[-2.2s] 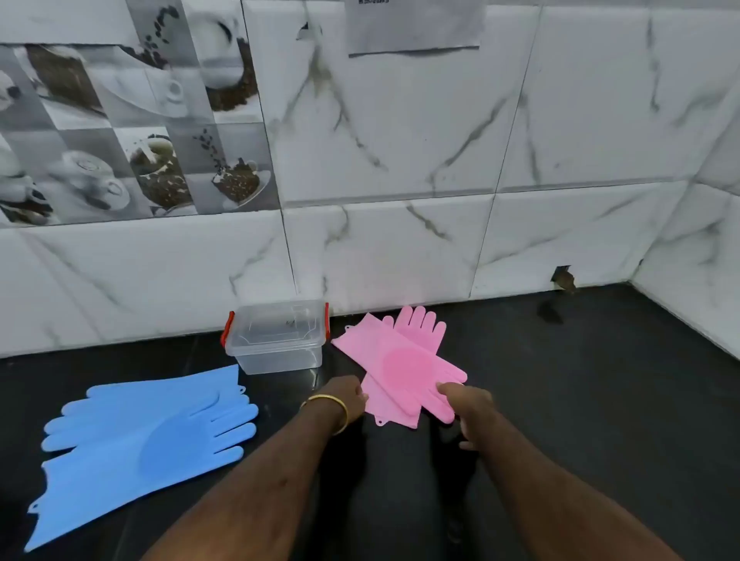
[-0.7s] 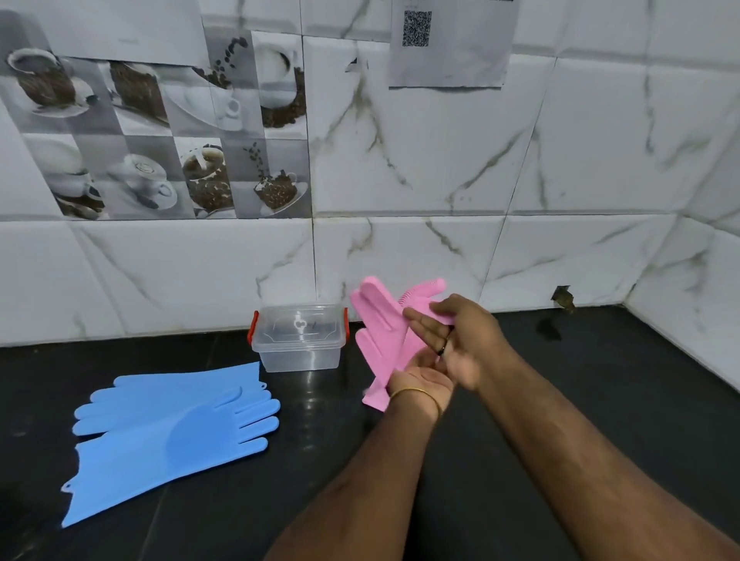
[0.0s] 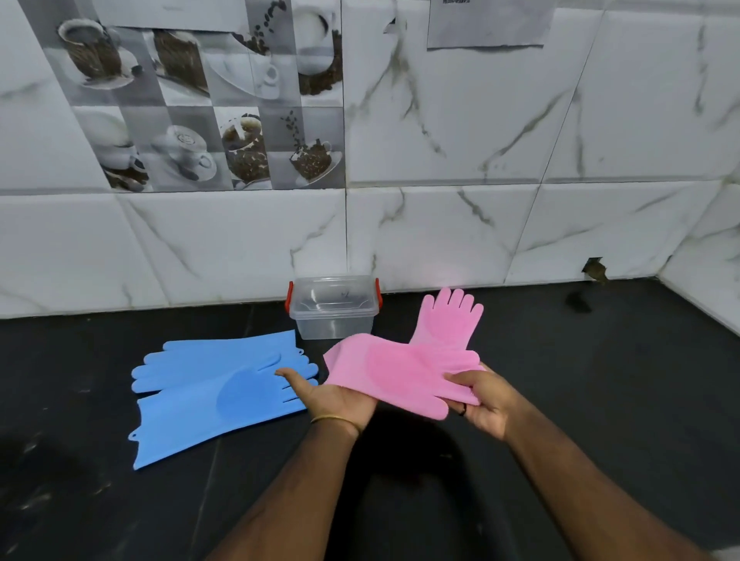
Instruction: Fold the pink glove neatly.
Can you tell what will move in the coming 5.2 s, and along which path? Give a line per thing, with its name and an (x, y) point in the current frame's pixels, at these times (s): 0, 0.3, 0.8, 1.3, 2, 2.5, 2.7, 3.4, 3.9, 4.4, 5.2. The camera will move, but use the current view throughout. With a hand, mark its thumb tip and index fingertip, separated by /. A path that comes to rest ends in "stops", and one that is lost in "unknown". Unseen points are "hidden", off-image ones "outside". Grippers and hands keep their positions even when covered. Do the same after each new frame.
pink silicone glove: (397, 372) (408, 407) (413, 411) (408, 434) stops
pink silicone glove: (445, 324) (445, 324) (445, 324) (445, 324) (475, 307) (463, 305) (446, 278) (445, 300) (441, 325) (442, 338) (432, 369)
left hand: (286, 358)/(348, 340) (287, 379)/(342, 378) (337, 380)/(349, 410) (378, 335)/(385, 351) (399, 338)/(402, 356) (467, 260)/(465, 275) (444, 253)/(447, 237) (410, 255)/(425, 266) (358, 334)/(380, 333) (373, 340)/(368, 313) (366, 390)/(357, 345)
right hand: (446, 382)/(442, 359) (469, 401)/(460, 382) (476, 395)/(484, 383) (431, 369)/(428, 349) (437, 320)/(434, 322) (438, 266)/(442, 259) (435, 236)/(428, 234) (387, 272)/(376, 276) unknown

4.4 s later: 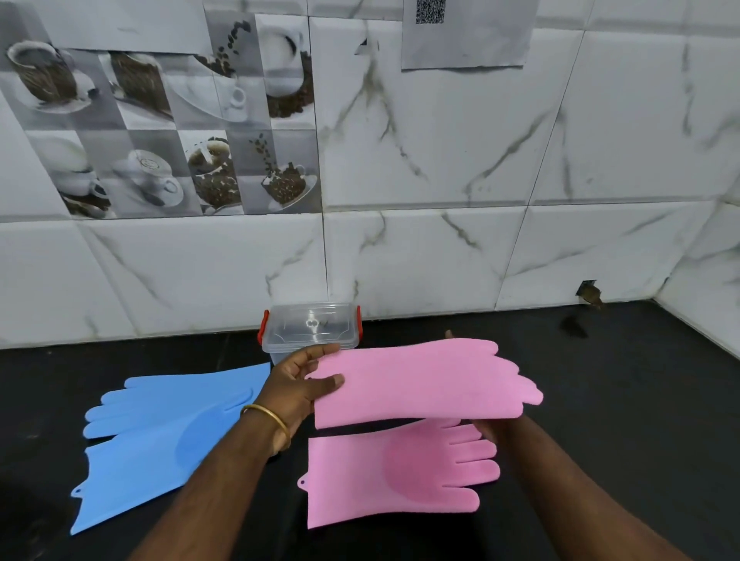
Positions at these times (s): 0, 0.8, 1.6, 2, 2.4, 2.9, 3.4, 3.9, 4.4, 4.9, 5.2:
pink silicone glove: (419, 382) (405, 414) (403, 460) (398, 464) (399, 467) (396, 466) (388, 469) (396, 470) stops
left hand: (343, 383)/(339, 352) (336, 441)/(328, 387) (340, 490)/(329, 434) (331, 489)/(319, 443) (323, 503)/(314, 448) (314, 508)/(307, 455) (321, 475)/(304, 472) (318, 481)/(298, 472) (316, 472)/(307, 469) (303, 480)/(301, 470) (312, 486)/(301, 474)
right hand: (462, 396)/(454, 385) (495, 365)/(469, 373) (479, 440)/(463, 425) (475, 436)/(473, 432) (476, 450)/(482, 430) (471, 463)/(482, 433) (438, 460)/(452, 437) (478, 447)/(486, 444) (477, 441)/(479, 430) (475, 437)/(477, 428) (481, 452)/(485, 445)

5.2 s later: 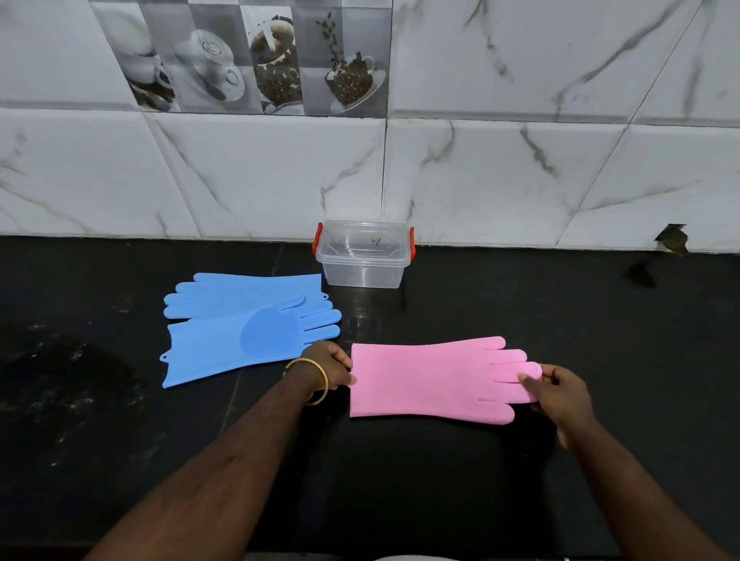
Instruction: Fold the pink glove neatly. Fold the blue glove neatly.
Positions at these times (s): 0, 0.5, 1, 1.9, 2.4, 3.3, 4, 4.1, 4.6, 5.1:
pink silicone glove: (434, 404) (419, 383) (402, 362) (468, 374) (483, 376) (560, 294) (522, 339) (520, 341) (512, 340) (512, 340)
pink silicone glove: (437, 379) (430, 380) (469, 377) (510, 357) (518, 360) hidden hidden hidden hidden (473, 333)
left hand: (359, 382)/(350, 371) (363, 379)/(357, 374) (390, 357)/(399, 333) (450, 360)/(418, 352) (460, 369)/(446, 355) (562, 293)/(493, 282) (492, 349)/(487, 334) (489, 351)/(477, 335) (466, 340)/(438, 313) (345, 334)/(314, 294)
right hand: (523, 377)/(527, 372) (492, 373)/(518, 339) (402, 347)/(424, 323) (491, 383)/(491, 370) (503, 392)/(510, 374) (556, 304)/(535, 289) (549, 338)/(545, 332) (548, 343)/(548, 335) (520, 323)/(548, 288) (397, 324)/(434, 282)

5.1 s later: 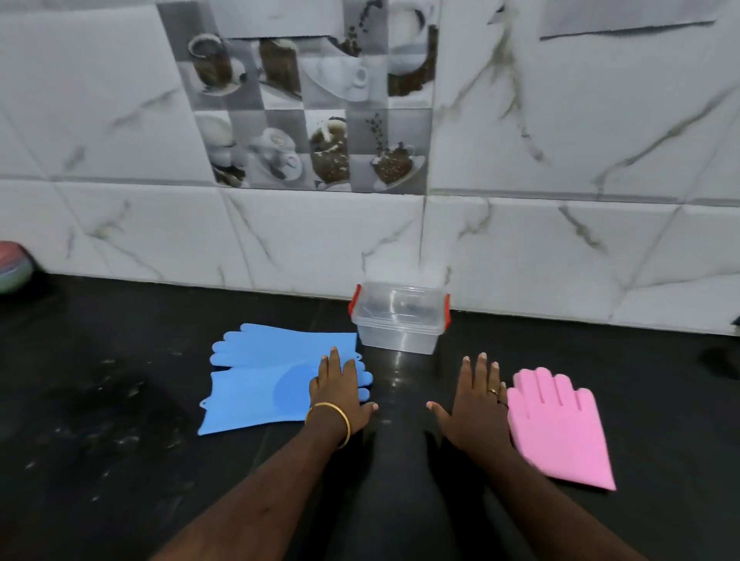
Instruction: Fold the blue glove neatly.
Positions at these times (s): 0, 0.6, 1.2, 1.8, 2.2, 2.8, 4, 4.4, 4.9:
blue silicone glove: (275, 394) (288, 393) (296, 402) (400, 452) (409, 461) (386, 442) stops
blue silicone glove: (281, 347) (281, 347) (281, 347) (281, 347) (281, 347) (281, 347) (275, 353) (254, 344) (301, 298)
left hand: (376, 401)/(350, 356) (245, 384)/(219, 368) (240, 386)/(237, 387) (327, 424)/(324, 411) (377, 466)/(376, 422) (338, 443)/(329, 432) (281, 371)/(282, 395) (276, 329)/(289, 342) (272, 294)/(292, 292)
right hand: (430, 397)/(471, 356) (334, 375)/(370, 366) (361, 398)/(365, 390) (486, 454)/(492, 447) (448, 463)/(455, 423) (420, 462)/(435, 432) (296, 343)/(314, 351) (274, 328)/(277, 334) (302, 312)/(271, 312)

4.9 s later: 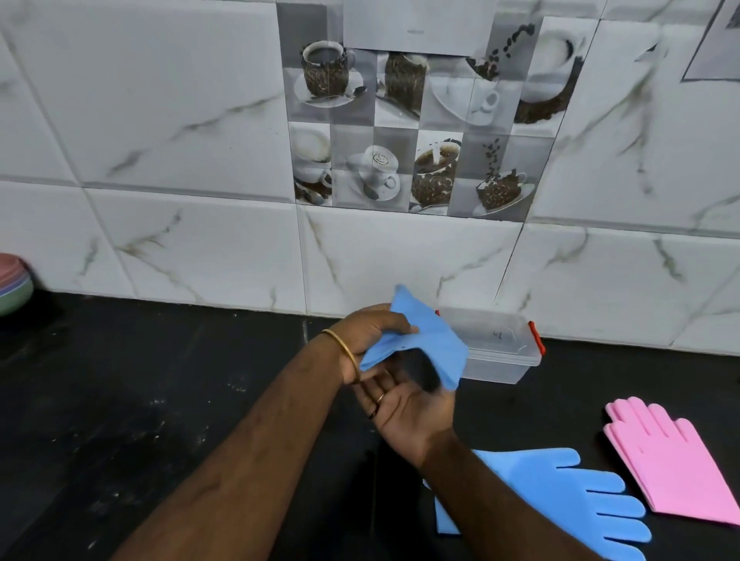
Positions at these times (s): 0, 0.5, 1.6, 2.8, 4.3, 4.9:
blue silicone glove: (549, 495) (549, 495) (549, 495) (549, 495) (525, 483) (596, 509)
blue silicone glove: (422, 333) (453, 362) (539, 489) (523, 487) (581, 505) (624, 484)
left hand: (412, 332)/(427, 329) (372, 334)/(420, 358) (474, 465)/(476, 453) (443, 468)/(445, 467) (503, 464)/(501, 447) (592, 472)/(572, 465)
right hand: (435, 350)/(382, 347) (572, 349)/(489, 322) (650, 496)/(628, 472) (623, 495)/(611, 474) (486, 559)/(531, 444) (611, 510)/(611, 476)

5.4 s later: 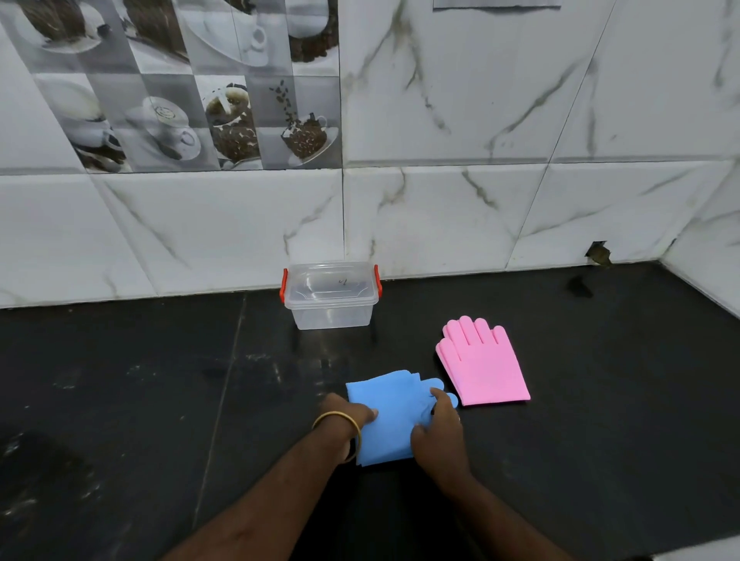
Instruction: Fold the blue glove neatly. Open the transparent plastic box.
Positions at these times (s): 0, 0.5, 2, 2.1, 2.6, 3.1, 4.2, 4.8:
blue silicone glove: (393, 416) (402, 407) (378, 376) (355, 382) (260, 386) (228, 403) (196, 386) (196, 386)
transparent plastic box with red latches: (331, 294) (331, 294) (331, 294) (331, 294) (331, 294) (331, 294) (334, 293) (352, 360)
left hand: (380, 414)/(355, 409) (395, 406)/(373, 390) (367, 372)/(366, 399) (349, 379)/(355, 397) (220, 391)/(219, 372) (177, 416)/(180, 391) (301, 292)/(297, 291) (309, 367)/(296, 357)
right hand: (423, 430)/(431, 391) (432, 419)/(434, 393) (402, 359)/(390, 345) (373, 364)/(360, 347) (283, 387)/(268, 375) (245, 405)/(251, 388) (367, 288)/(375, 280) (396, 357)/(406, 337)

